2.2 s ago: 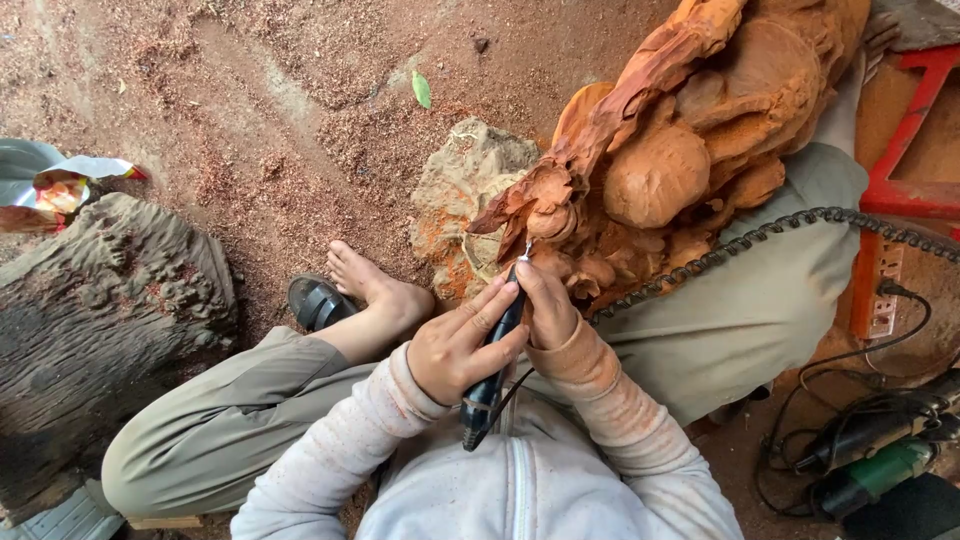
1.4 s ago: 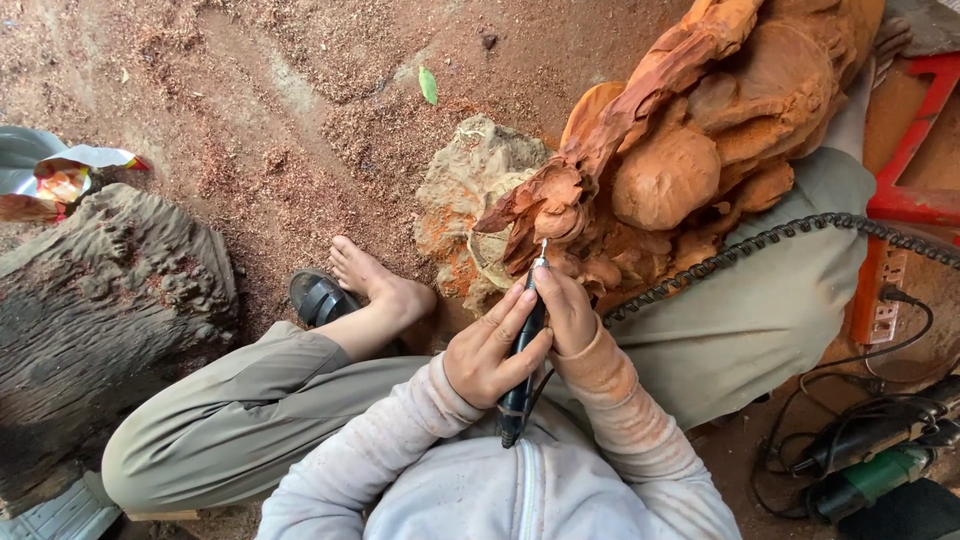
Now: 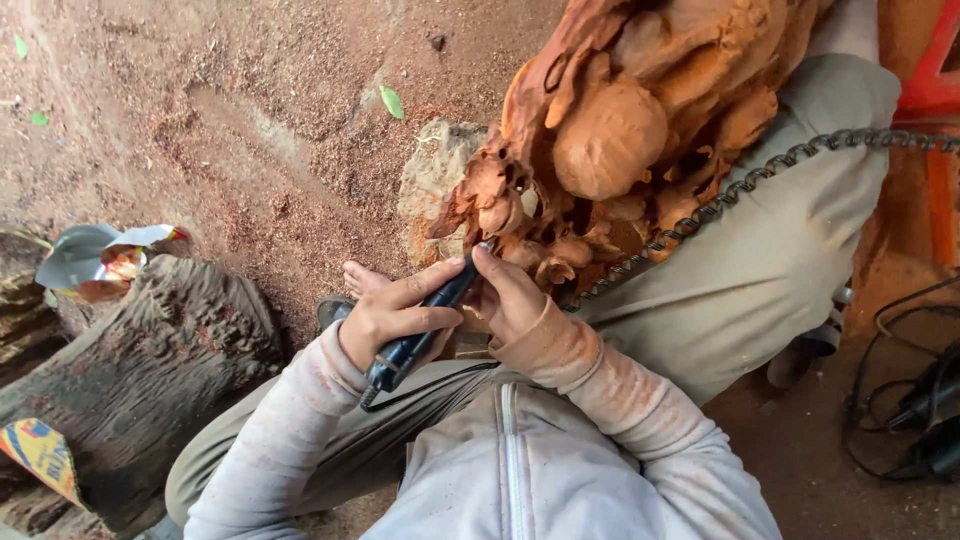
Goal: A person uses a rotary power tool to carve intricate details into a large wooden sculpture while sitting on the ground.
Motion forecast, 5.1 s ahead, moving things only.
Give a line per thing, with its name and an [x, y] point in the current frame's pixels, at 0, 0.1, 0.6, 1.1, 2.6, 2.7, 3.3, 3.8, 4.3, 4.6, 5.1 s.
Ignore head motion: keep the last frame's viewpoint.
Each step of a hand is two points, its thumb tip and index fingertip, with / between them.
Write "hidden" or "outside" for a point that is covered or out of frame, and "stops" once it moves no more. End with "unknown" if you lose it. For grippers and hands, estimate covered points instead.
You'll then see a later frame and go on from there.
black rotary carving tool: [425, 324] [421, 324] [430, 323] [436, 329] [413, 322] [408, 322] [423, 326] [437, 337] stops
left hand: [445, 328]/[456, 324] [442, 325]/[451, 323] [445, 322]/[461, 324] [458, 327]/[476, 329] [436, 326]/[451, 327] [437, 327]/[451, 326] [447, 328]/[460, 327] [458, 347]/[465, 336] [473, 353]/[472, 337] stops
right hand: [472, 245]/[461, 262] [471, 245]/[457, 262] [484, 237]/[462, 251] [486, 244]/[454, 260] [473, 244]/[430, 244] [469, 243]/[432, 243] [474, 250]/[436, 246] [477, 256]/[440, 269] [469, 260]/[431, 270] stops

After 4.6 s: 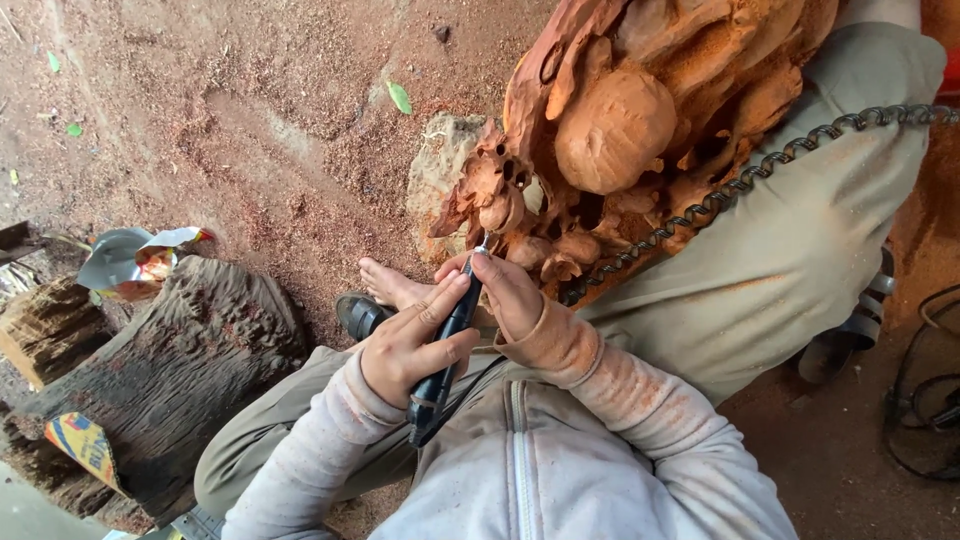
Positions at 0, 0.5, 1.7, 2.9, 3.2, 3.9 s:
black rotary carving tool: [449, 341] [447, 342] [477, 378] [465, 320] [454, 311] [448, 306]
left hand: [477, 351]/[478, 337] [474, 349]/[477, 340] [364, 258]/[358, 263] [487, 337]/[456, 255] [474, 319]/[466, 248] [470, 315]/[461, 238]
right hand: [474, 256]/[437, 269] [474, 256]/[439, 266] [480, 299]/[460, 318] [471, 259]/[480, 278] [449, 242]/[463, 280] [435, 236]/[439, 275]

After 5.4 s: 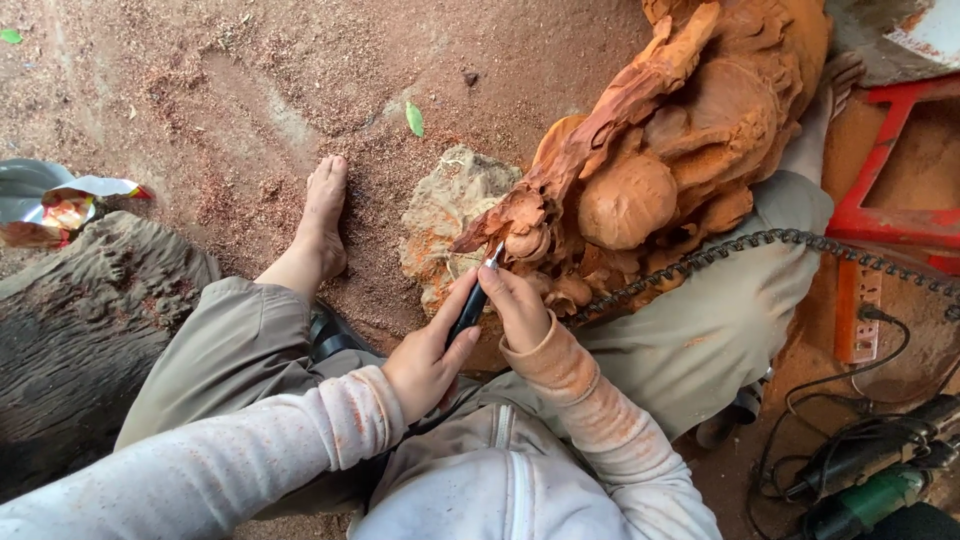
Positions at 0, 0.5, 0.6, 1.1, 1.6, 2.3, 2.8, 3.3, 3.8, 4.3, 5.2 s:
black rotary carving tool: [463, 322] [472, 322] [470, 321] [451, 287] [446, 283] [433, 283] [429, 284] [431, 285] [437, 282] [433, 282] [443, 285]
left hand: [479, 336]/[480, 266] [493, 332]/[501, 263] [495, 332]/[505, 264] [463, 299]/[486, 251] [456, 298]/[477, 251] [446, 300]/[469, 254] [440, 298]/[465, 255] [442, 299]/[470, 257] [444, 295]/[477, 252] [441, 295]/[472, 255] [449, 297]/[480, 255]
right hand: [478, 262]/[465, 293] [486, 255]/[480, 297] [485, 257]/[478, 298] [500, 266]/[471, 266] [490, 256]/[471, 256] [476, 260]/[458, 276] [472, 260]/[449, 268] [478, 259]/[456, 266] [488, 259]/[465, 262] [480, 259]/[460, 262] [490, 254]/[469, 264]

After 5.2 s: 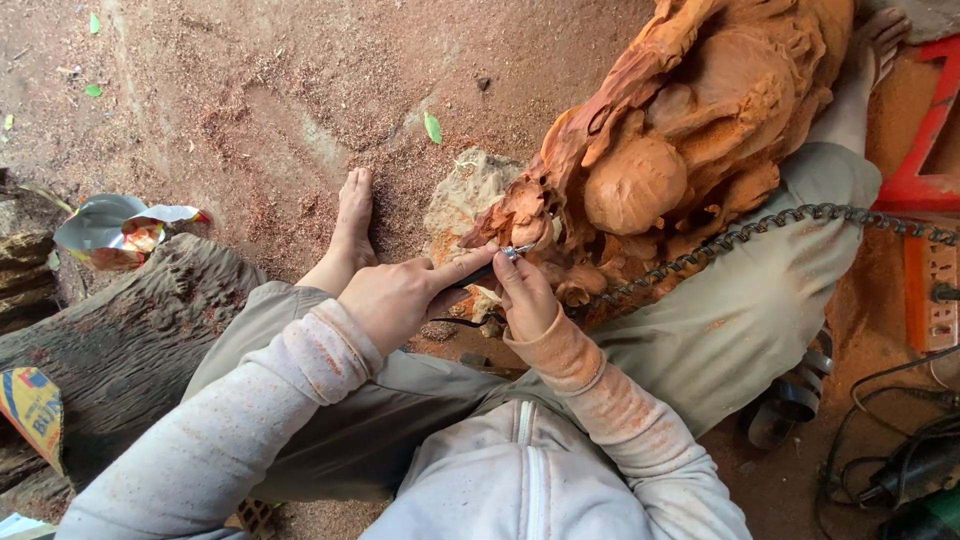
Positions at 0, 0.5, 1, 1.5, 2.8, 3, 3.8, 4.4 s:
black rotary carving tool: [454, 282] [462, 291] [471, 306] [477, 321] [490, 325] [488, 325] [501, 328] [504, 354]
left hand: [460, 293]/[488, 250] [470, 299]/[493, 249] [475, 315]/[493, 262] [487, 340]/[491, 272] [502, 345]/[503, 266] [500, 347]/[499, 270] [522, 344]/[512, 257] [477, 340]/[514, 290]
right hand: [497, 248]/[480, 260] [494, 238]/[475, 265] [511, 259]/[470, 269] [505, 268]/[476, 277] [522, 263]/[480, 276] [519, 263]/[479, 279] [525, 257]/[486, 279] [533, 271]/[504, 299]

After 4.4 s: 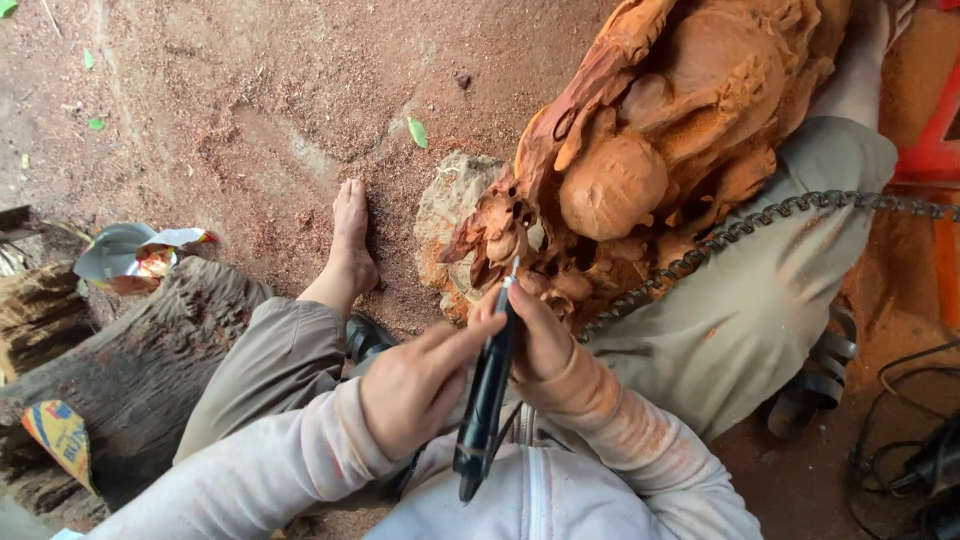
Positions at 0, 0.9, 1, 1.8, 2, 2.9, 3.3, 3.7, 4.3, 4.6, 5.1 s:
black rotary carving tool: [487, 382] [504, 352] [502, 350] [493, 358] [492, 364] [526, 358] [526, 357] [526, 353] [530, 351] stops
left hand: [459, 369]/[494, 317] [532, 353]/[531, 341] [529, 351]/[531, 327] [521, 358]/[520, 351] [517, 368]/[506, 366] [535, 373]/[499, 300] [539, 371]/[504, 303] stops
right hand: [515, 293]/[487, 323] [496, 290]/[517, 275] [497, 284]/[518, 274] [494, 291]/[514, 282] [490, 300]/[512, 289] [492, 297]/[516, 304] [490, 297]/[522, 310] [492, 292]/[527, 308] [489, 290]/[526, 305] [487, 293]/[524, 306] [495, 290]/[529, 302]

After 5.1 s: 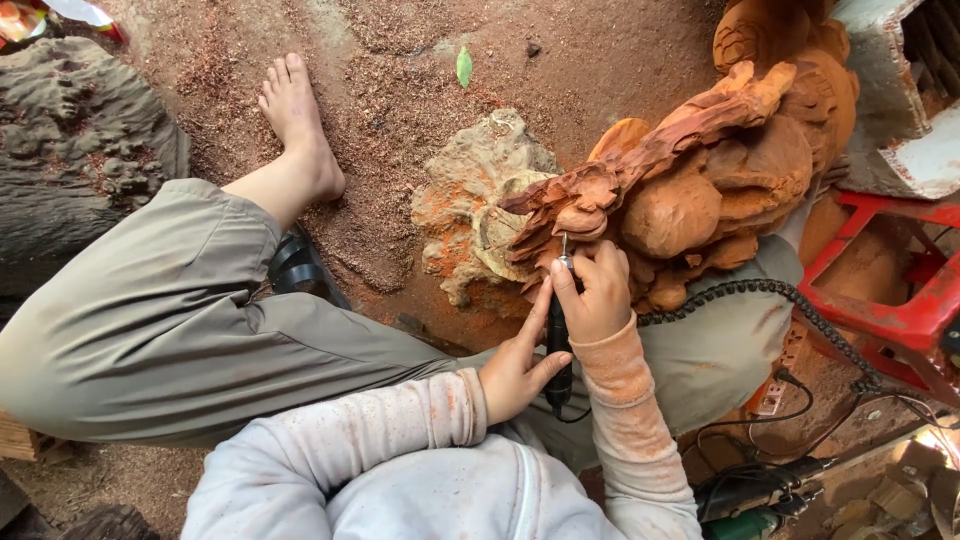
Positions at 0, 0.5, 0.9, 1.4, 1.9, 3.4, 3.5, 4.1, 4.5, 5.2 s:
black rotary carving tool: [558, 330] [556, 331] [552, 330] [476, 284] [486, 250] [504, 230] [504, 229] [542, 227] [503, 234] [520, 275]
left hand: [562, 351]/[544, 278] [560, 352]/[544, 279] [559, 344]/[541, 269] [497, 314]/[523, 254] [509, 273]/[571, 243] [494, 242]/[553, 232] [497, 242]/[558, 235] [539, 250]/[609, 244] [526, 254]/[591, 242] [519, 302]/[560, 254]
right hand: [550, 264]/[567, 288] [550, 263]/[568, 291] [542, 262]/[564, 289] [529, 263]/[512, 266] [529, 242]/[504, 241] [567, 231]/[549, 235] [565, 234]/[548, 233] [588, 236]/[559, 227] [534, 241]/[515, 240] [557, 253]/[525, 240]

